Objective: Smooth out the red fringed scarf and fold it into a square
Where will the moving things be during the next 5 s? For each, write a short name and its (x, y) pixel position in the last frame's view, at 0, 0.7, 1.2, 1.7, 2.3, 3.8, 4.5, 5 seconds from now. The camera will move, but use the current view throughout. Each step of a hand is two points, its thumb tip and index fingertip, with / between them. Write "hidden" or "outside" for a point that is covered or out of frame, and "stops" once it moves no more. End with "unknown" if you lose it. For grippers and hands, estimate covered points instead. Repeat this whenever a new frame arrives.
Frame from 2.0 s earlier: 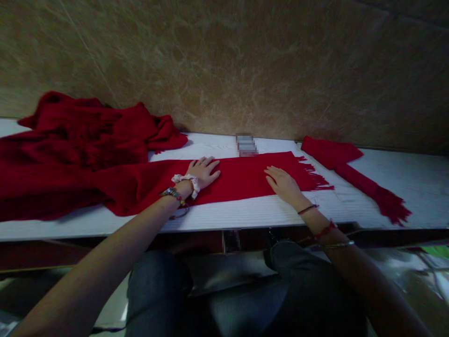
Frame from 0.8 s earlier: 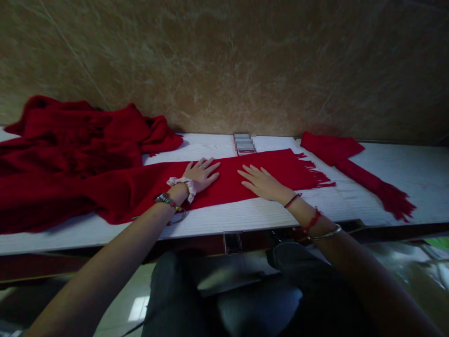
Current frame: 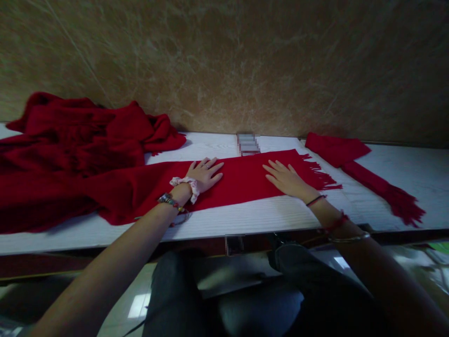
red fringed scarf: (165, 182) (193, 196) (195, 189) (199, 186) (202, 186) (251, 183) (199, 187) (190, 189)
right hand: (268, 177)/(263, 167) (240, 200)/(229, 196) (233, 201)/(232, 203) (235, 201)/(234, 203) (234, 200)/(234, 203) (324, 182)/(312, 177) (297, 175)/(294, 165) (281, 169)/(279, 159)

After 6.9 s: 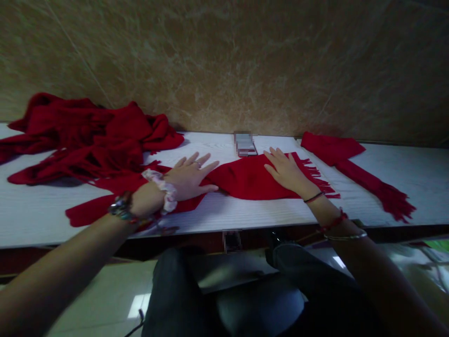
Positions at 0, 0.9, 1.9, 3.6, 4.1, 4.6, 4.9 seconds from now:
red fringed scarf: (217, 178) (192, 175) hidden (195, 173) (203, 176) (212, 171) (206, 163)
left hand: (214, 188)/(216, 164) (153, 167)/(145, 150) unknown
right hand: (267, 167)/(265, 155) (275, 175)/(270, 166) unknown

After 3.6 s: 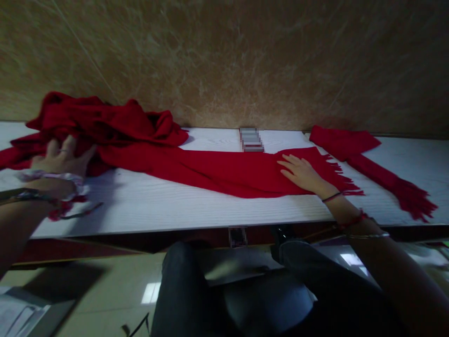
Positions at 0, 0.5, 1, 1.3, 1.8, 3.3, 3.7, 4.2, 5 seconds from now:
red fringed scarf: (200, 168) (209, 172) (217, 166) (211, 158) (210, 159) (208, 165) (204, 166) (197, 166) (205, 164)
right hand: (282, 171)/(277, 163) (256, 184)/(250, 170) (254, 189)/(245, 183) (260, 188)/(250, 186) (262, 190)/(252, 189) (262, 196)/(257, 198) (261, 196)/(254, 192) (263, 195)/(252, 187) (277, 183)/(271, 170)

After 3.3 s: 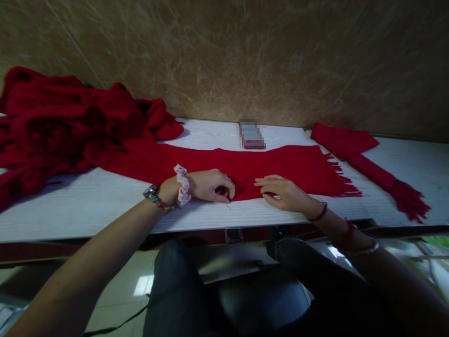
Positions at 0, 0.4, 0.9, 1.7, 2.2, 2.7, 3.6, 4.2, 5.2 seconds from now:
red fringed scarf: (207, 161) (201, 161) (195, 161) (203, 160) (199, 160) (200, 160) stops
left hand: (229, 202)/(230, 202) (239, 191)/(245, 176) (238, 182)/(239, 164) (256, 184)/(256, 166) (253, 182)/(251, 163) (253, 175)/(250, 158) (249, 192)/(257, 187) (253, 183)/(256, 181) (253, 177)/(256, 179)
right hand: (264, 195)/(258, 197) (263, 195)/(255, 191) (265, 194)/(252, 186) (278, 181)/(272, 168) (274, 193)/(264, 185) (276, 194)/(266, 188) (283, 193)/(271, 190) (288, 186)/(284, 187) (293, 186)/(290, 189)

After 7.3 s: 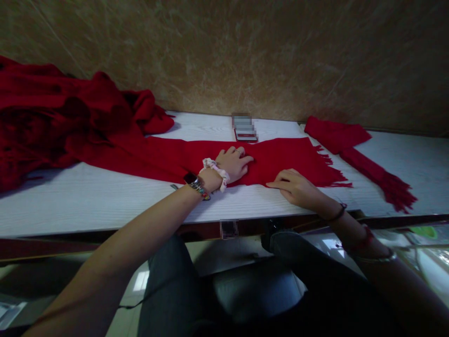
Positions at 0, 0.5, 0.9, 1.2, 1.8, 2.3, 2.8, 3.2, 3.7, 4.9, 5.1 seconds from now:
red fringed scarf: (195, 157) (192, 158) (190, 159) (188, 159) (185, 159) (182, 159) (183, 158) (185, 159) (186, 158) (194, 156) (195, 157)
left hand: (248, 167)/(252, 161) (247, 175)/(242, 156) (247, 175)/(237, 153) unknown
right hand: (279, 187)/(265, 187) (278, 187)/(265, 187) (256, 170)/(252, 158) (259, 173)/(255, 159) (265, 170)/(263, 157) (258, 159)/(255, 148) (274, 151)/(273, 141) (292, 152)/(291, 144) (282, 167)/(278, 156) (281, 177)/(278, 178) (281, 177)/(279, 178)

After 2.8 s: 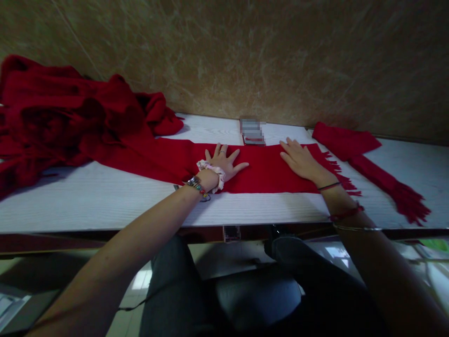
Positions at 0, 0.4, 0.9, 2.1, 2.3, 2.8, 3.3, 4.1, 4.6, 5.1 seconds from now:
red fringed scarf: (192, 160) (192, 160) (194, 160) (203, 159) (204, 159) (204, 159) (204, 158) (203, 160) (203, 161) (198, 160)
right hand: (282, 156)/(281, 145) (300, 158)/(299, 149) (290, 172)/(286, 161) (290, 182)/(287, 184) (289, 183)/(287, 183) (291, 182)/(285, 182) (295, 187)/(291, 189) (293, 188)/(288, 188) (281, 183)/(269, 181) (273, 172)/(264, 164)

